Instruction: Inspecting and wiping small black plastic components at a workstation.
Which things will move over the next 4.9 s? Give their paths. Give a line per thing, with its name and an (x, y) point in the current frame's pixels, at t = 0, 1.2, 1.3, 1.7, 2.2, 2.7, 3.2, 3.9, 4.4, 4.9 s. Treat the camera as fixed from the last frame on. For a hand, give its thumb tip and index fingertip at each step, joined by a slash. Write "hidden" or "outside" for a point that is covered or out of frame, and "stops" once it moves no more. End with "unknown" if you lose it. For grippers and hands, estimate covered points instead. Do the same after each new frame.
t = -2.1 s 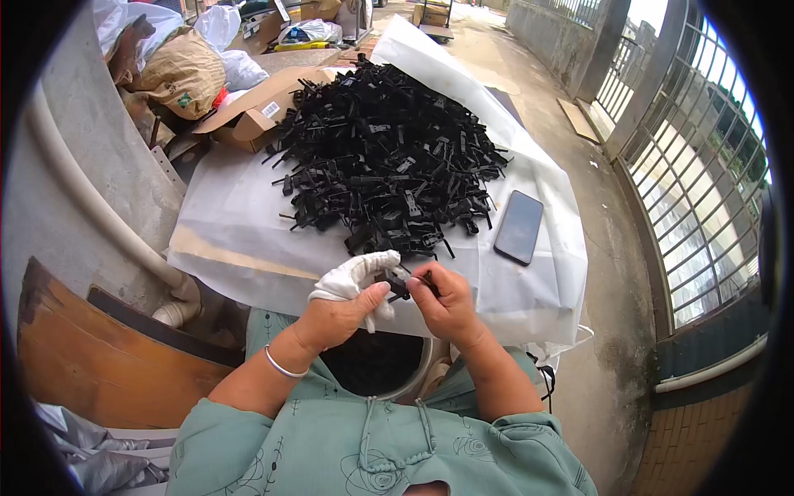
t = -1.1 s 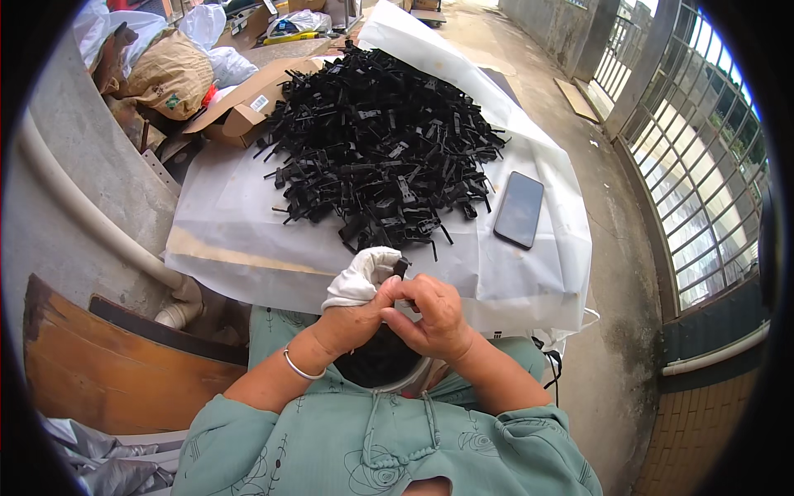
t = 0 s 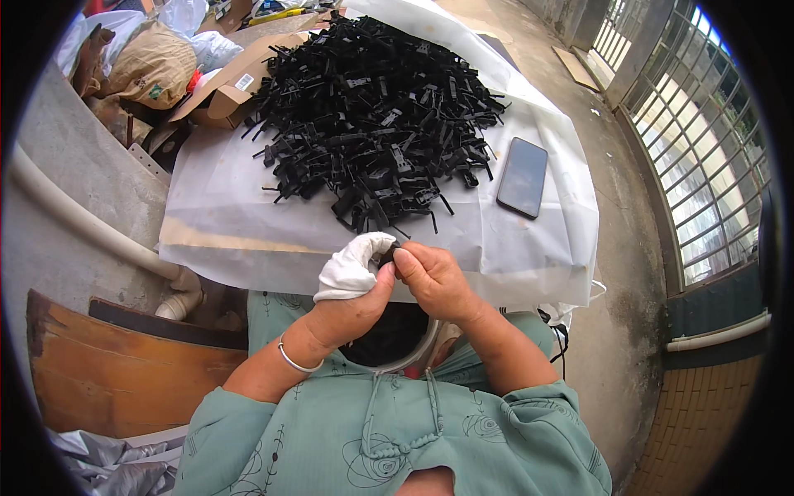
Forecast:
small black plastic clip: (388, 255) (379, 251) (380, 254) (379, 273) hidden hidden hidden hidden hidden hidden
small black plastic clip: hidden hidden hidden hidden (368, 223) (389, 244) (378, 249) (376, 251) (358, 256) hidden
thin metal trimming blade: hidden hidden hidden hidden (394, 253) (405, 240) (405, 242) (405, 244) (402, 237) (399, 232)
left hand: (393, 270)/(391, 247) (385, 260)/(393, 240) (384, 264)/(392, 241) (384, 280)/(384, 244) (347, 213)/(364, 211) (387, 259)/(387, 232) (381, 259)/(379, 230) (384, 263)/(392, 242) (361, 268)/(369, 244) (372, 258)/(382, 251)
right hand: (396, 253)/(402, 273) (396, 258)/(401, 270) (389, 258)/(395, 272) (383, 243)/(396, 245) (383, 259)/(388, 251) (392, 247)/(407, 258) (385, 246)/(382, 265) (385, 257)/(399, 256) (363, 258)/(370, 273) (391, 225)/(397, 224)

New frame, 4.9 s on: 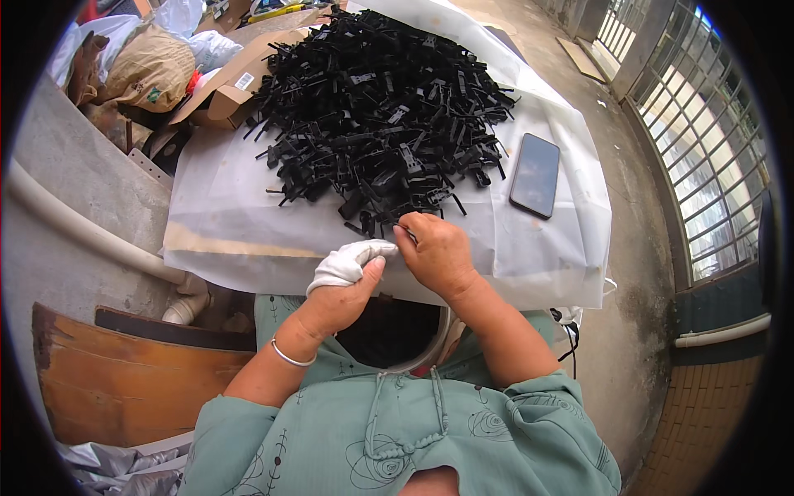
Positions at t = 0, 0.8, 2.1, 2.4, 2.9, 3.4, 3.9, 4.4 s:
small black plastic clip: (388, 221) (398, 250) (380, 250) (380, 254) hidden hidden hidden hidden
small black plastic clip: hidden hidden hidden (380, 224) (375, 232) (370, 239) (386, 252) (364, 241)
thin metal trimming blade: (409, 233) (416, 243) (421, 258) hidden hidden hidden hidden (401, 263)
left hand: (383, 262)/(393, 253) (395, 264)/(396, 241) (384, 259)/(390, 226) (390, 266)/(396, 248) (374, 296)/(376, 273) (370, 246)/(363, 226) (385, 266)/(384, 244) (369, 252)/(365, 228)
right hand: (401, 227)/(408, 225) (400, 249)/(412, 258) (399, 265)/(407, 263) (399, 261)/(407, 271) (385, 267)/(401, 265) (387, 272)/(394, 268) (390, 261)/(395, 272) (393, 271)/(400, 272)

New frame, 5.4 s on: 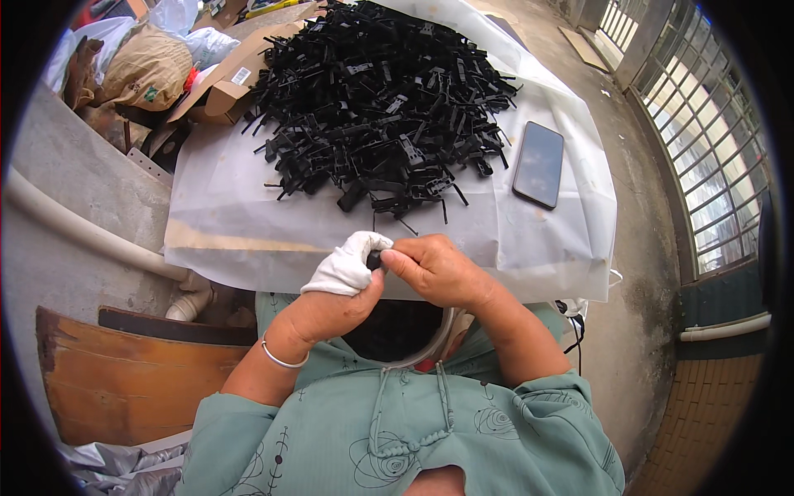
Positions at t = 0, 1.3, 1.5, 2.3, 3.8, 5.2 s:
small black plastic clip: hidden (406, 252) (407, 280) (393, 245) (367, 260) hidden
small black plastic clip: hidden hidden (384, 206) (384, 206) (384, 206) (397, 237)
thin metal trimming blade: hidden (416, 236) (417, 259) hidden hidden hidden
left hand: (383, 272)/(387, 249) (386, 249)/(395, 231) (393, 279)/(407, 260) (396, 263)/(396, 241) (371, 272)/(379, 248) (396, 251)/(396, 226)
right hand: (388, 251)/(401, 262) (406, 249)/(414, 228) (402, 269)/(402, 250) (401, 252)/(412, 264) (378, 264)/(388, 272) (402, 239)/(414, 253)

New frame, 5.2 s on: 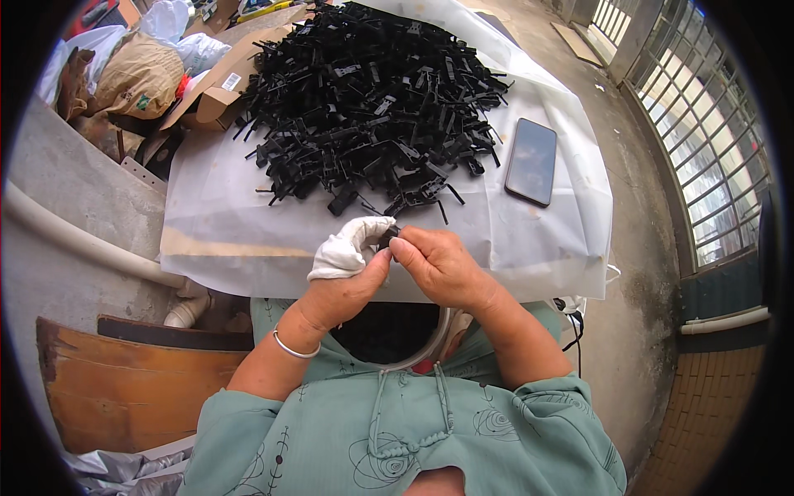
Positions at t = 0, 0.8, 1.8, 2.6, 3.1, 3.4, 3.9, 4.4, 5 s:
small black plastic clip: (388, 238) (373, 228) (376, 276) hidden hidden hidden hidden hidden hidden
small black plastic clip: hidden hidden hidden (395, 237) (383, 242) (361, 228) (374, 244) (371, 253) (378, 256)
left hand: (387, 253)/(388, 227) (381, 242)/(378, 216) (382, 285)/(381, 260) (391, 254)/(393, 230) (387, 254)/(384, 228) (373, 239)/(372, 208) (382, 257)/(391, 236) (378, 267)/(385, 241) (384, 269)/(391, 246)
right hand: (393, 240)/(406, 254) (396, 243)/(401, 248) (386, 273)/(398, 273) (396, 240)/(407, 251) (390, 241)/(391, 257) (398, 261)/(398, 253) (393, 255)/(401, 260) (382, 256)/(389, 274) (384, 256)/(390, 272)

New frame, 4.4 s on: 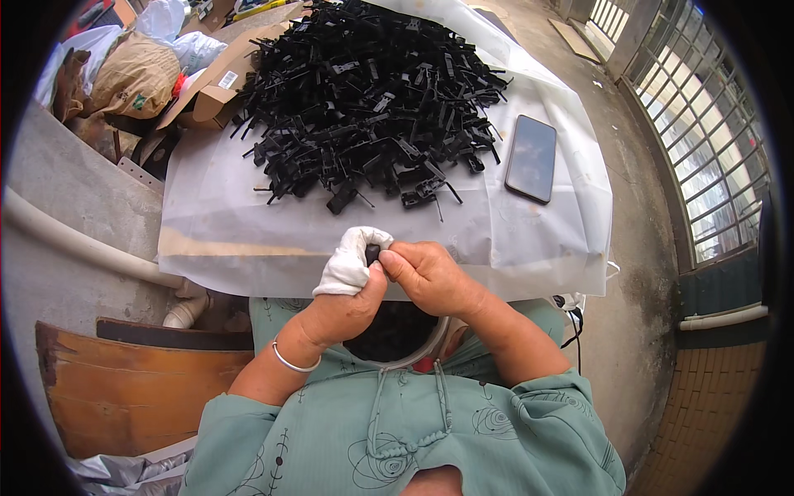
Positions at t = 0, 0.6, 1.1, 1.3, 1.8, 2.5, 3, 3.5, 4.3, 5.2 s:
small black plastic clip: (418, 197) (418, 197) (416, 205) (417, 225) (401, 264) (408, 260) (392, 246) (368, 229) (385, 251) hidden
thin metal trimming blade: hidden hidden (449, 214) (457, 217) (429, 226) hidden hidden (407, 254) hidden hidden
left hand: (379, 267)/(386, 241) (385, 268)/(391, 245) (374, 257)/(371, 232) (377, 244)/(385, 210) (398, 284)/(398, 252) (402, 260)/(409, 240) (394, 258)/(393, 231) (373, 236)/(371, 208) (389, 265)/(394, 242) (399, 286)/(403, 262)
right hand: (383, 255)/(390, 273) (385, 256)/(391, 272) (442, 218)/(455, 221) (449, 219)/(458, 223) (409, 258)/(414, 263) (400, 242)/(419, 234) (398, 245)/(402, 260) (403, 256)/(406, 251) (392, 253)/(398, 268) (450, 201)/(458, 204)

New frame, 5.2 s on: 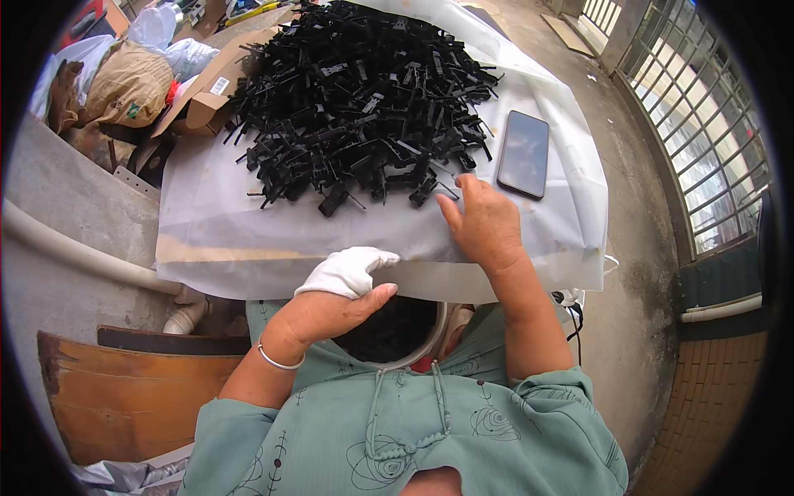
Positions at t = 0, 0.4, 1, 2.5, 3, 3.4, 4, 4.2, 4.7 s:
small black plastic clip: (423, 191) (406, 235) (377, 254) (352, 231) (369, 247) (367, 253) hidden hidden hidden
small black plastic clip: hidden (390, 207) (390, 207) (390, 207) (390, 207) (390, 207) (392, 207) (374, 229) (389, 253)
thin metal trimming blade: hidden (445, 216) hidden (402, 254) (402, 247) hidden hidden hidden (404, 228)
left hand: (391, 286)/(394, 262) (380, 252)/(401, 217) (372, 259)/(378, 244) (363, 242)/(362, 212) (378, 263)/(387, 241) (374, 266)/(376, 243) (370, 264)/(370, 249) (343, 228)/(357, 224) (386, 258)/(387, 238)
right hand: (440, 199)/(448, 201) (439, 220)/(445, 221) (394, 265)/(398, 251) (389, 265)/(390, 252) (387, 253)/(396, 257) (374, 254)/(381, 268) (402, 214)/(405, 199) (398, 232)/(389, 212) (383, 239)/(400, 239)

